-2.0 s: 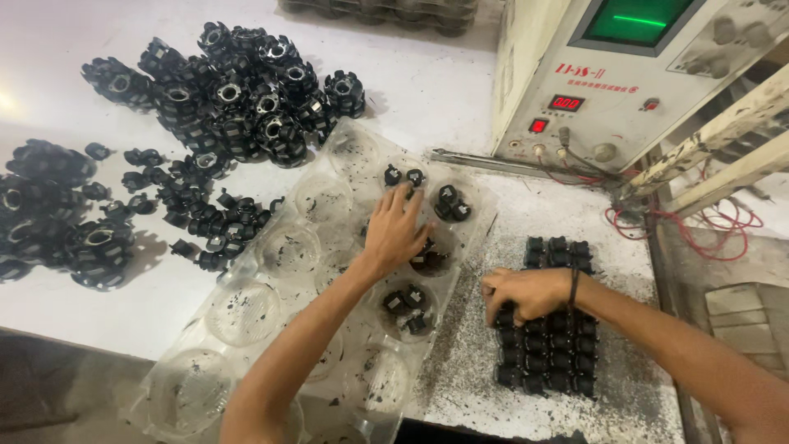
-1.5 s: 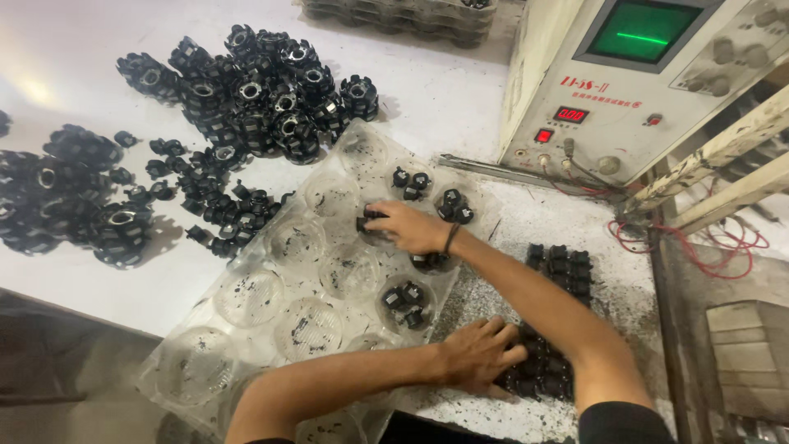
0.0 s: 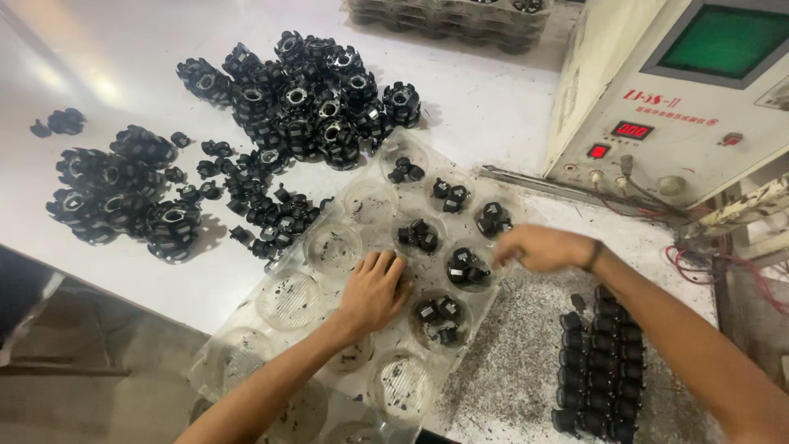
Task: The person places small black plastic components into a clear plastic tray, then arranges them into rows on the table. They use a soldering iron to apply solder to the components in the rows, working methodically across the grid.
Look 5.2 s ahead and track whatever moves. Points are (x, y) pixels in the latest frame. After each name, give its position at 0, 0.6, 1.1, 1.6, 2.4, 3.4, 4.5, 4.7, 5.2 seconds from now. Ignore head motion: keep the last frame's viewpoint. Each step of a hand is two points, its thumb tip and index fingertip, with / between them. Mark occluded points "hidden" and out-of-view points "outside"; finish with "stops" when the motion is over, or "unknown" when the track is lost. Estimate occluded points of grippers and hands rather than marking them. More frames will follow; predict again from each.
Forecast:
bunch of three black components: (385, 281) (428, 277) stops
bunch of three black components: hidden (587, 388) (455, 312) (340, 247) (373, 235) (372, 243) stops
bunch of three black components: hidden hidden hidden hidden hidden (559, 434) (310, 296) (317, 291) (323, 300)
bunch of three black components: hidden hidden hidden hidden hidden hidden hidden (641, 418) (643, 392)
bunch of three black components: hidden hidden hidden hidden hidden hidden (570, 368) (570, 368) (656, 367)
left hand: (409, 285)/(401, 262) (556, 425)/(587, 385) (442, 286)/(422, 241) (363, 258)/(344, 216) (398, 249)/(370, 214) outside/(591, 400) (357, 290)/(347, 279) (365, 287)/(351, 271) outside
right hand: (520, 259)/(488, 269) (423, 231)/(405, 218) (577, 255)/(537, 264) (605, 305)/(577, 291) (565, 344)/(522, 338) (473, 288)/(440, 296) (422, 372)/(398, 378) (652, 354)/(600, 352) (689, 375)/(675, 346)

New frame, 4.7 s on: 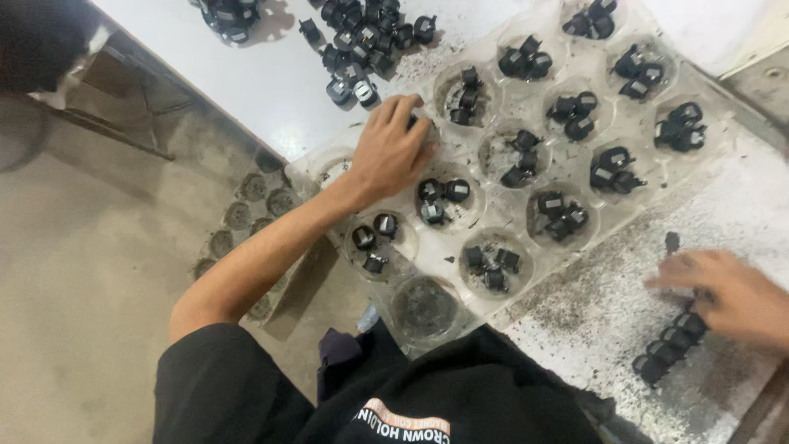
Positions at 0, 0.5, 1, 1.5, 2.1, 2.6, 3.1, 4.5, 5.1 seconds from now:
clear plastic tray: (509, 160) (509, 160) (509, 160) (504, 153) (488, 155) outside outside outside outside
pile of small black components: (367, 37) (367, 37) (367, 37) (367, 37) (367, 37) (367, 37) (367, 37) (347, 7) (358, 30)
bunch of three black components: (656, 360) (680, 343) (369, 187) (337, 189) (337, 189) hidden hidden hidden hidden
bunch of three black components: (688, 327) (761, 339) (743, 330) (426, 357) (426, 357) hidden hidden hidden hidden
left hand: (436, 146)/(425, 123) (631, 410)/(682, 404) (423, 179)/(394, 156) (370, 256)/(349, 223) (311, 198)/(323, 183) outside outside outside outside
right hand: (707, 314)/(649, 293) (729, 343)/(732, 314) (670, 318)/(668, 284) (528, 202)/(503, 193) (667, 61)/(690, 51) outside outside (462, 80)/(471, 49) (461, 76)/(469, 48)

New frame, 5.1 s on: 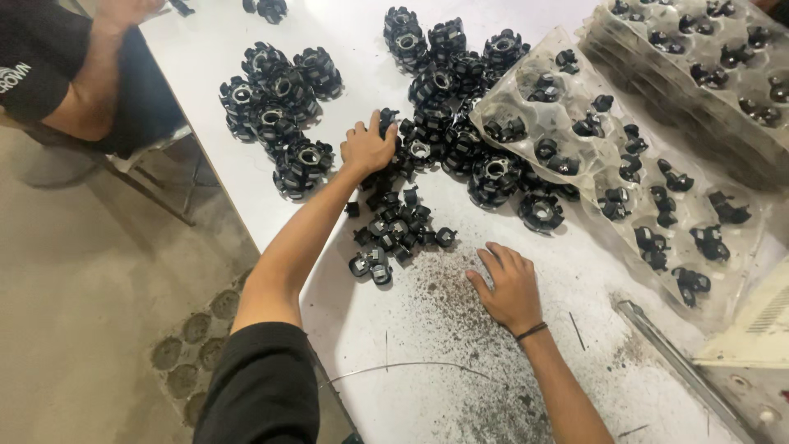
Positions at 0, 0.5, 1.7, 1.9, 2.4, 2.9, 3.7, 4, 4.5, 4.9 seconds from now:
pile of small black components: (392, 220) (426, 247) (428, 263) (420, 267) (426, 262) (481, 297) (492, 302) stops
cluster of round black stators: (279, 113) (279, 113) (279, 113) (279, 113) (279, 113) (279, 113) (276, 110) (315, 119) (412, 115) (412, 115)
left hand: (396, 124)/(376, 114) (410, 132)/(409, 112) (356, 164)/(342, 147) (382, 186)/(372, 181) (420, 216)/(418, 188) (434, 216)/(430, 179) (225, 46)/(244, 42) (305, 67)/(303, 39) (380, 190)/(358, 123) (440, 204)/(419, 133)
right hand: (468, 273)/(480, 251) (475, 269)/(498, 234) (468, 243)/(487, 210) (422, 206)/(438, 174) (461, 246)/(463, 212) (517, 280)/(526, 245) (308, 370)/(302, 333) (303, 366)/(297, 344) (288, 370)/(294, 317) (295, 352)/(302, 333)

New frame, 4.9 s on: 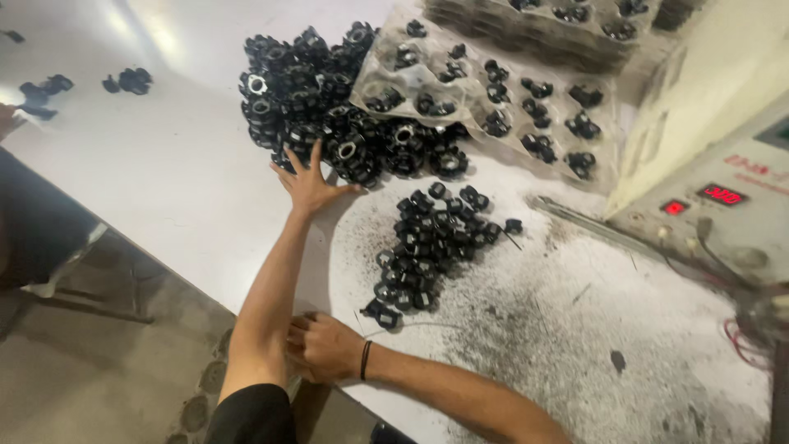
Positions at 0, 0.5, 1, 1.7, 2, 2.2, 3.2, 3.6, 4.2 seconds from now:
pile of small black components: (432, 247) (437, 238) (478, 252) (631, 331) (631, 331) (609, 327) (713, 366) stops
row of small black components: hidden hidden hidden hidden hidden hidden (612, 334) (592, 330) (583, 332)
left hand: (363, 188)/(318, 136) (438, 297)/(404, 234) (484, 291)/(463, 234) (480, 231)/(470, 191) (500, 257)/(506, 238) (572, 283)/(583, 261) (612, 345)/(628, 326) (583, 331)/(596, 322) (572, 331)/(591, 327)
right hand: (285, 370)/(286, 352) (440, 210)/(442, 170) (472, 225)/(468, 201) (731, 365)/(719, 325) outside (647, 356)/(660, 335) unknown

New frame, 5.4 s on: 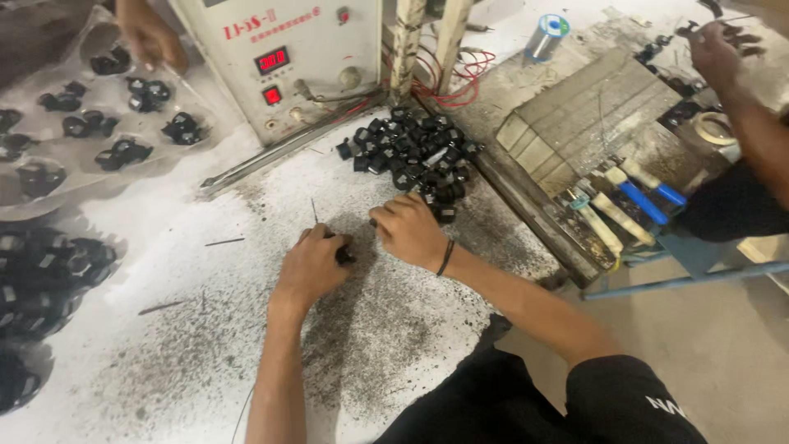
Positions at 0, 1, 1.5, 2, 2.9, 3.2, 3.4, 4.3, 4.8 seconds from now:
row of small black components: (341, 253) (333, 252) (325, 255) (333, 256) (336, 267) stops
small black component: hidden hidden (372, 259) (350, 282) (355, 301) (356, 299) (356, 299) hidden hidden
left hand: (351, 266)/(350, 239) (343, 273)/(338, 233) (341, 279)/(329, 231) (339, 277)/(338, 237) (347, 296)/(335, 238) (352, 296)/(335, 230) (357, 311)/(336, 230) (355, 306)/(355, 297) (363, 323)/(363, 312)
right hand: (384, 224)/(379, 216) (383, 239)/(379, 222) (372, 274)/(379, 250) (352, 297)/(364, 288) (371, 308)/(368, 302) (414, 208)/(411, 192) (410, 220)/(402, 211) (375, 282)/(382, 283) (402, 202)/(402, 201)

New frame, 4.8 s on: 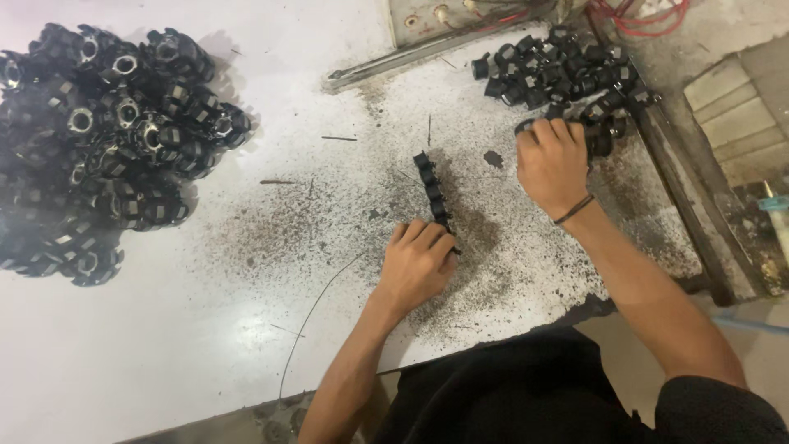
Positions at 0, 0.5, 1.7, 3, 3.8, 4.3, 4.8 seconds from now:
row of small black components: (435, 197) (434, 200) (435, 215) (444, 223) stops
left hand: (446, 255)/(450, 245) (444, 255)/(445, 247) (455, 291)/(455, 277) (405, 132)/(407, 125) (421, 147)/(421, 132) (439, 138)/(446, 126) (447, 156)/(456, 132)
right hand: (527, 143)/(526, 142) (460, 277)/(468, 276) (566, 183)/(566, 159) (426, 146)/(423, 128) (454, 130)/(462, 119) (469, 161)/(470, 152) (496, 151)/(494, 138)

